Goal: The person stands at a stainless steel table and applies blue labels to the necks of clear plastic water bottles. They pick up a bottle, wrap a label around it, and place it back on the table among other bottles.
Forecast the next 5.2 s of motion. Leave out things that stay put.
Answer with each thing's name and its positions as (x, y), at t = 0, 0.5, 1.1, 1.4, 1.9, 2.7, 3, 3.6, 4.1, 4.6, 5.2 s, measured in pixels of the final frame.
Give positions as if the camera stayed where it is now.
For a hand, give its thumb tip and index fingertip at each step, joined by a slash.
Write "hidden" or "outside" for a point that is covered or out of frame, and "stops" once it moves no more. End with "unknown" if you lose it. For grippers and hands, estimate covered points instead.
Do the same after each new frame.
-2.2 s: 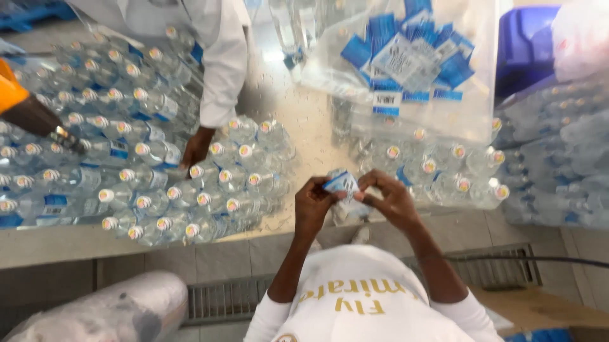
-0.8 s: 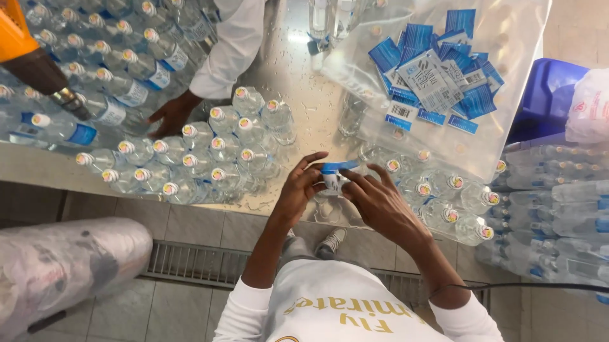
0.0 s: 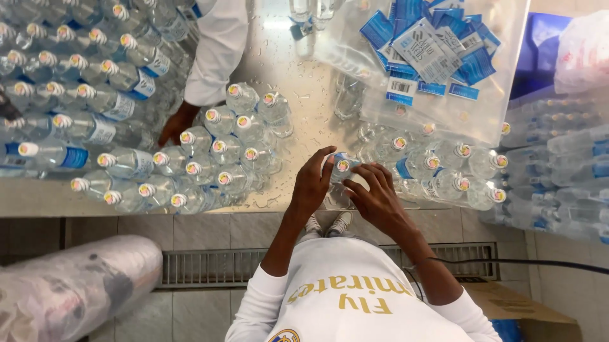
left hand: (330, 159)/(335, 148) (339, 158)/(346, 151) (331, 155)/(335, 146) (335, 164)/(343, 147) (330, 164)/(337, 149) (336, 150)/(344, 151) (331, 157)/(341, 151) (343, 144)/(351, 143) (339, 144)/(349, 143) (336, 144)/(349, 144) (333, 145)/(346, 144)
right hand: (345, 192)/(343, 184) (344, 185)/(349, 175) (341, 186)/(343, 178) (340, 184)/(341, 180) (342, 190)/(343, 175) (348, 186)/(352, 182) (344, 186)/(344, 183) (350, 189)/(348, 181) (353, 188)/(350, 180) (362, 181)/(360, 167) (350, 182)/(354, 161)

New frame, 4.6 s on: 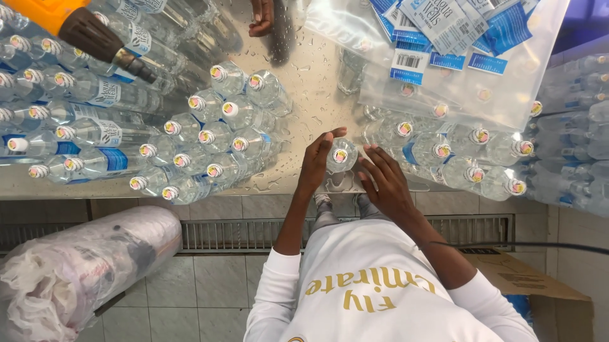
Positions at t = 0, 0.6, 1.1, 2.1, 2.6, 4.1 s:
left hand: (331, 133)/(347, 130) (328, 132)/(344, 130) (321, 135)/(342, 134) (320, 129)/(336, 130) (317, 159)/(317, 155) (333, 173)/(318, 146)
right hand: (359, 173)/(358, 158) (347, 174)/(351, 150) (341, 186)/(341, 173) (343, 175)/(357, 144) (334, 168)/(349, 143) (334, 173)/(352, 139)

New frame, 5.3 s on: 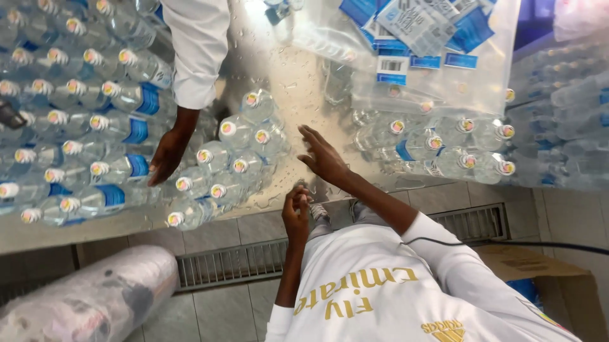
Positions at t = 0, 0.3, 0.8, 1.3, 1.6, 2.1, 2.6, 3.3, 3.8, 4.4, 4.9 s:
blue and white sleeve label: hidden hidden (437, 34) (485, 84) (380, 176) (427, 184) (408, 195) (398, 183) (391, 184) (400, 197) (403, 207)
clear plastic water bottle: (383, 133) (383, 133) (391, 138) (386, 168) stops
left hand: (303, 196)/(301, 187) (367, 179)/(348, 145) (392, 156)/(377, 127) (366, 189)/(354, 160) (363, 173)/(357, 152) (415, 186)/(411, 175) (398, 172)/(407, 199) (399, 186)/(380, 162) (392, 182)/(375, 174) (388, 186)/(377, 187) (403, 194)/(391, 185)
right hand: (296, 157)/(299, 126) (405, 100)/(395, 94) (425, 59)/(422, 52) (460, 79)/(466, 76) (429, 193)/(417, 196) (440, 165)/(437, 167) (408, 185)/(419, 197) (405, 185)/(412, 174) (406, 176)/(400, 180) (410, 184)/(410, 183) (416, 198)/(415, 198)

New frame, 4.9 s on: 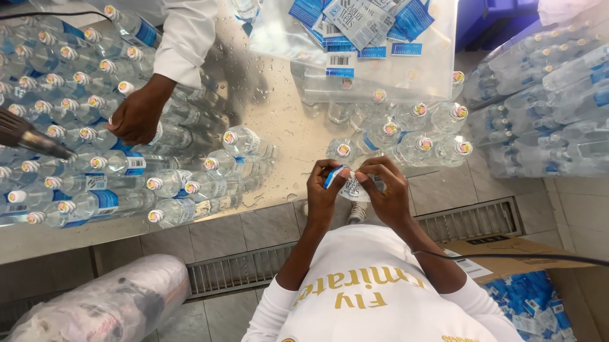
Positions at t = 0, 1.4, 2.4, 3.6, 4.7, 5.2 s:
blue and white sleeve label: (347, 183) (360, 188) (358, 174) (348, 184) (339, 158) (338, 153)
left hand: (345, 170)/(337, 165) (338, 182)/(339, 179) (348, 174)/(347, 160) (336, 175)/(343, 166) (325, 163)/(324, 153) (336, 156)/(328, 137)
right hand: (357, 174)/(358, 174) (383, 173)/(379, 184) (377, 158)/(373, 155) (356, 169)/(356, 177) (349, 176)/(350, 173) (338, 170)/(338, 167)

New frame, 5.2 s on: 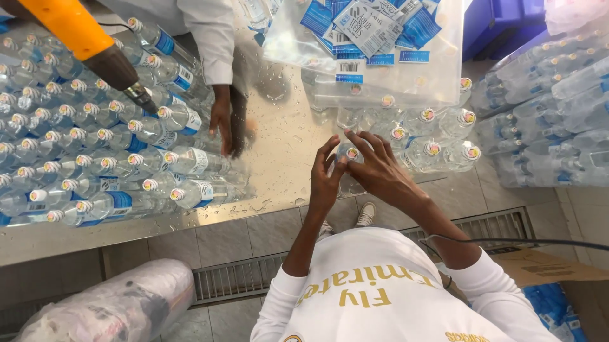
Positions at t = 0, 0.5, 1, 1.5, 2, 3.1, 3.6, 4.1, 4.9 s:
clear plastic water bottle: (350, 158) (351, 155) (355, 155) (334, 154) stops
left hand: (346, 158)/(338, 139) (336, 149)/(342, 137) (339, 150)/(342, 138) (323, 159)/(314, 142) (331, 167)/(315, 147) (318, 163)/(318, 147) (320, 167)/(316, 148) (325, 172)/(321, 169) (320, 173)/(319, 173)
right hand: (348, 171)/(348, 169) (354, 169)/(351, 163) (359, 175)/(372, 143) (336, 178)/(347, 141) (345, 153)/(337, 137) (344, 158)/(340, 139) (346, 158)/(343, 140) (345, 161)/(344, 140) (336, 178)/(344, 143)

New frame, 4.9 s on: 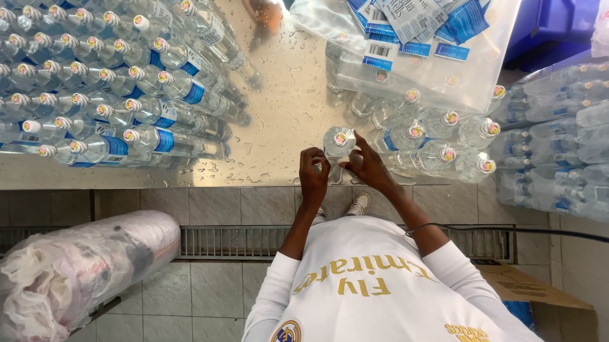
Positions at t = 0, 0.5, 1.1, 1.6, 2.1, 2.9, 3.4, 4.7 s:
clear plastic water bottle: (339, 143) (300, 141) (190, 125) stops
clear water bottle with blue label: (401, 138) (401, 138) (395, 141) (354, 142) (329, 132) stops
blue and white sleeve label: hidden hidden hidden hidden hidden (335, 149) (336, 177) (337, 179)
left hand: (324, 157)/(322, 157) (308, 167)/(285, 145) (217, 133)/(189, 138) (303, 155)/(275, 137) (327, 151)/(299, 132) (324, 140)/(327, 137) (325, 149)/(334, 177) (338, 177)/(326, 173)
right hand: (339, 166)/(354, 131) (302, 158)/(314, 129) (388, 134)/(393, 122) (356, 136)/(368, 131) (373, 80)/(370, 62) (339, 128)/(346, 132) (329, 159)/(339, 166) (346, 174)/(348, 175)

